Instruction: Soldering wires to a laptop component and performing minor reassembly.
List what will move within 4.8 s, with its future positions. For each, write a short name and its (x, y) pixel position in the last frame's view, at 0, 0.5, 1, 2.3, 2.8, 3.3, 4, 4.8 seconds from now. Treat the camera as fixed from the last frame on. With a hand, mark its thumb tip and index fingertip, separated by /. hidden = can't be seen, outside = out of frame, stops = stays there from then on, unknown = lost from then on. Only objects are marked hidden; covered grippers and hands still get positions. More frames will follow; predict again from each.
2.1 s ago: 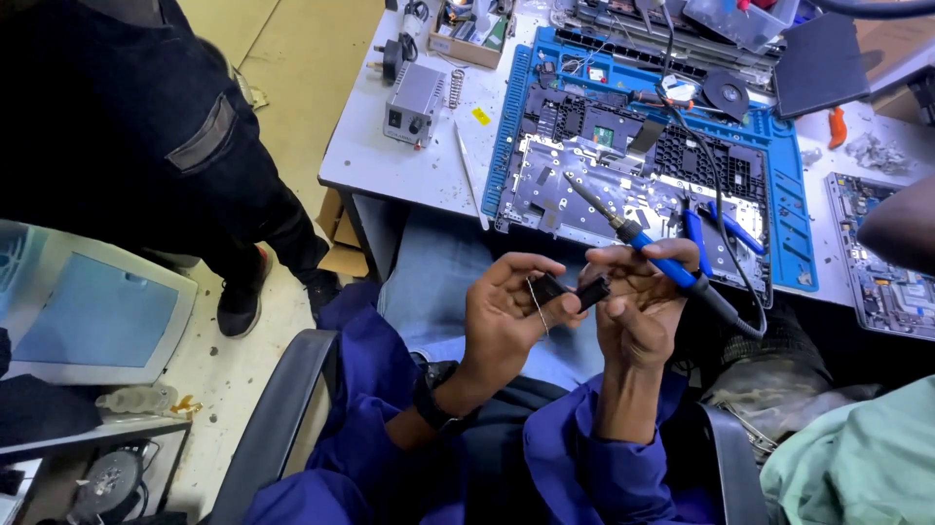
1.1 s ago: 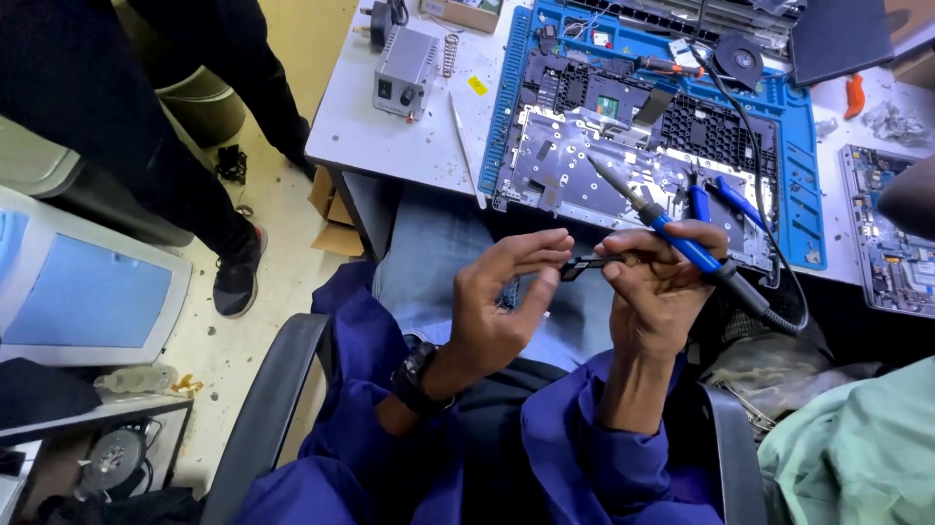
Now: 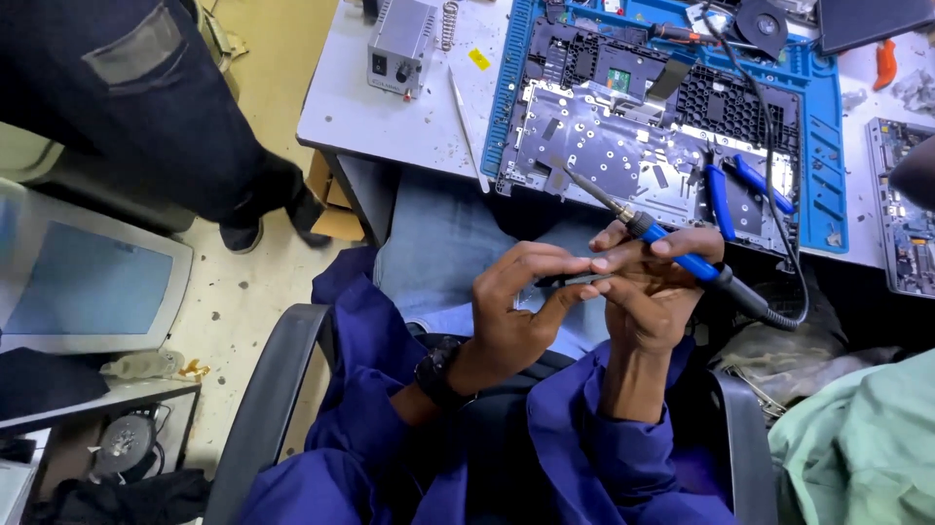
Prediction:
blue soldering iron: (673, 249) (731, 284) (712, 277) (701, 276) stops
black laptop speaker assembly with wires: (574, 279) (555, 282) (552, 274) (552, 280) (555, 282) stops
left hand: (595, 282)/(587, 262) (566, 276)/(572, 276) (562, 270)/(565, 268) (567, 276)/(569, 275) (571, 279)/(572, 277) (572, 283)/(573, 280) (576, 286)/(578, 280) (576, 292)/(551, 280)
right hand: (597, 283)/(661, 249) (782, 287)/(725, 269) (733, 259)/(706, 270) (727, 255)/(698, 270) (730, 259)/(702, 272) stops

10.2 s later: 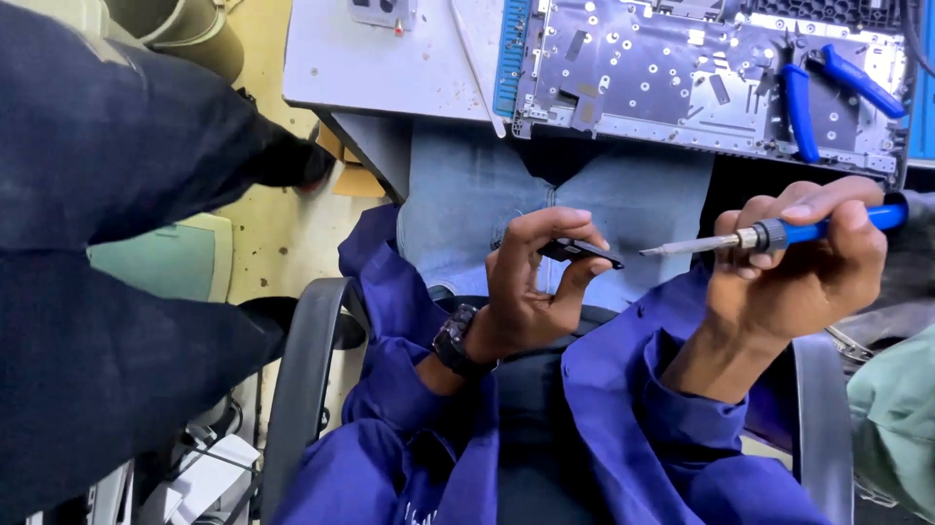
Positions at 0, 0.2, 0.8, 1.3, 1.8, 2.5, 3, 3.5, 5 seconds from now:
blue soldering iron: (798, 230) (784, 235) (808, 231) (784, 224) (791, 230) (773, 238) (762, 238) (757, 238) (747, 239)
left hand: (607, 261)/(580, 223) (609, 261)/(574, 225) (594, 236)/(589, 225) (585, 231)/(588, 224) (591, 235)/(593, 214) (585, 248)/(597, 237) stops
right hand: (841, 206)/(793, 222) (828, 205)/(779, 225) (852, 203)/(800, 221) (825, 202)/(776, 218) (827, 206)/(779, 224) (810, 211)/(763, 227) (799, 213)/(755, 224) (790, 214)/(748, 227) (786, 217)/(745, 227)

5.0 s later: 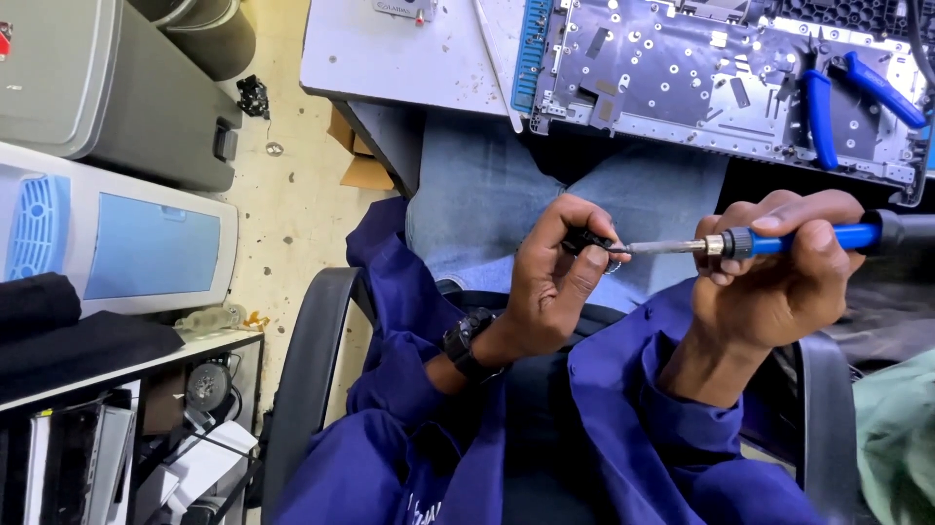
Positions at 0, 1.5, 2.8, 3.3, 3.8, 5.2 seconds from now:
blue soldering iron: (768, 242) (769, 241) (734, 184) (728, 175) (752, 183) (791, 150)
black laptop speaker assembly with wires: (587, 241) (583, 240) (616, 230) (615, 232) (614, 225) (646, 181)
left hand: (598, 245)/(612, 236) (597, 247)/(610, 237) (627, 234)/(618, 226) (623, 239)/(620, 225) (589, 221)/(575, 196) (643, 186)/(648, 163)
right hand: (810, 221)/(766, 230) (811, 218)/(764, 229) (639, 233)/(689, 164) (638, 234)/(694, 162) (640, 266)/(728, 170) (669, 195)/(774, 134)

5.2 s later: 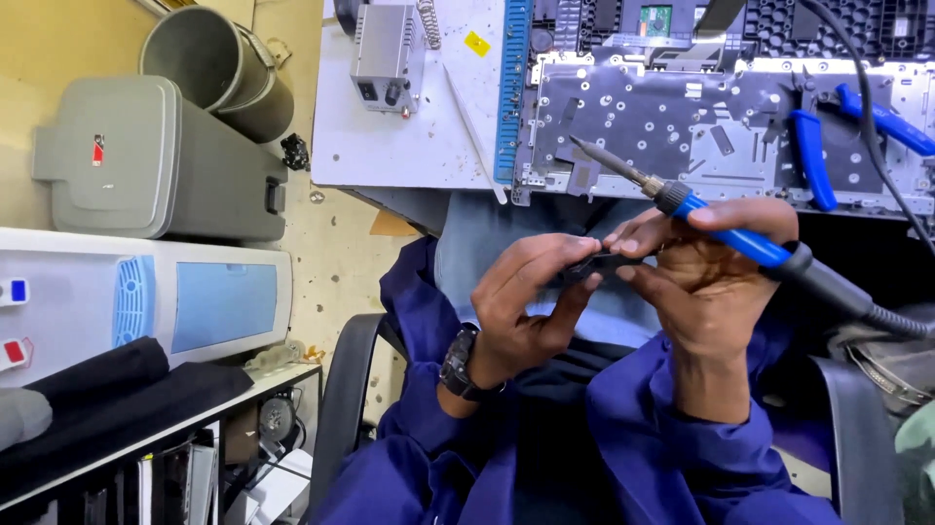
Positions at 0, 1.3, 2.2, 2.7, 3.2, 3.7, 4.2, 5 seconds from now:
blue soldering iron: (725, 232) (686, 300) (676, 291) (651, 215) (651, 207) (665, 234) (664, 197) (661, 183)
black laptop speaker assembly with wires: (593, 265) (541, 126) stops
left hand: (591, 270)/(591, 251) (514, 140)/(523, 130) (514, 134)/(527, 127) (509, 141)/(527, 124) stops
right hand: (621, 271)/(702, 221) (679, 286)/(668, 319) (667, 284)/(646, 285) (647, 240)/(628, 201) (646, 231)/(629, 191) (662, 242)/(647, 227) (661, 211)/(644, 184) (660, 195)/(647, 173)

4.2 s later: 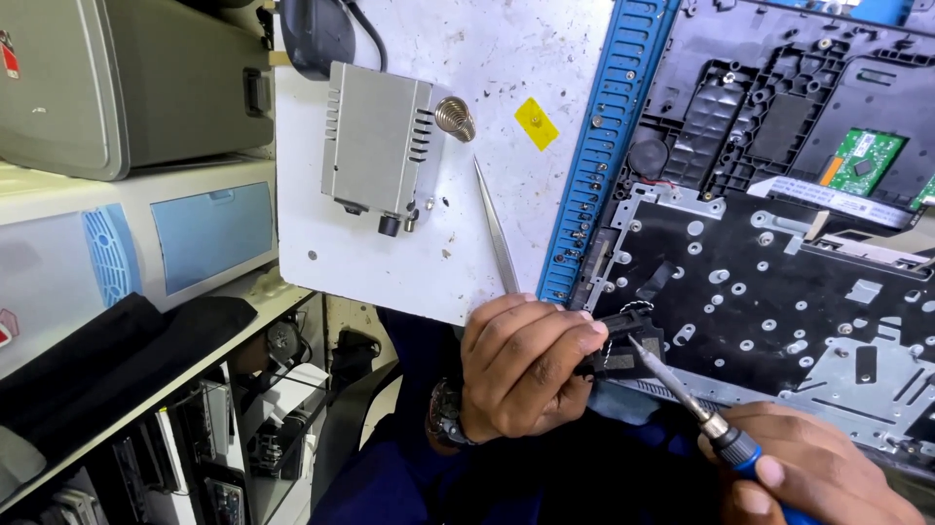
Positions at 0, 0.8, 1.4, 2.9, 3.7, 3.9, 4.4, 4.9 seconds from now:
blue soldering iron: (760, 472) (765, 471) (747, 476) (732, 472) (747, 479) (752, 482) (744, 475) (916, 490)
black laptop speaker assembly with wires: (614, 335) (614, 336) (612, 337) (613, 338) (618, 339) (619, 339) (621, 339) (682, 382)
left hand: (568, 354)/(599, 328) (567, 354)/(599, 328) (567, 354)/(599, 327) (573, 360)/(596, 329) (573, 346)/(597, 331) (578, 336)/(601, 331) (580, 335)/(603, 331) (622, 408)/(665, 380)
right hand: (747, 480)/(739, 440) (756, 480)/(751, 447) (741, 475)/(740, 442) (718, 476)/(713, 451) (721, 482)/(728, 452) (724, 476)/(730, 453) (723, 475)/(724, 453) (918, 493)/outside

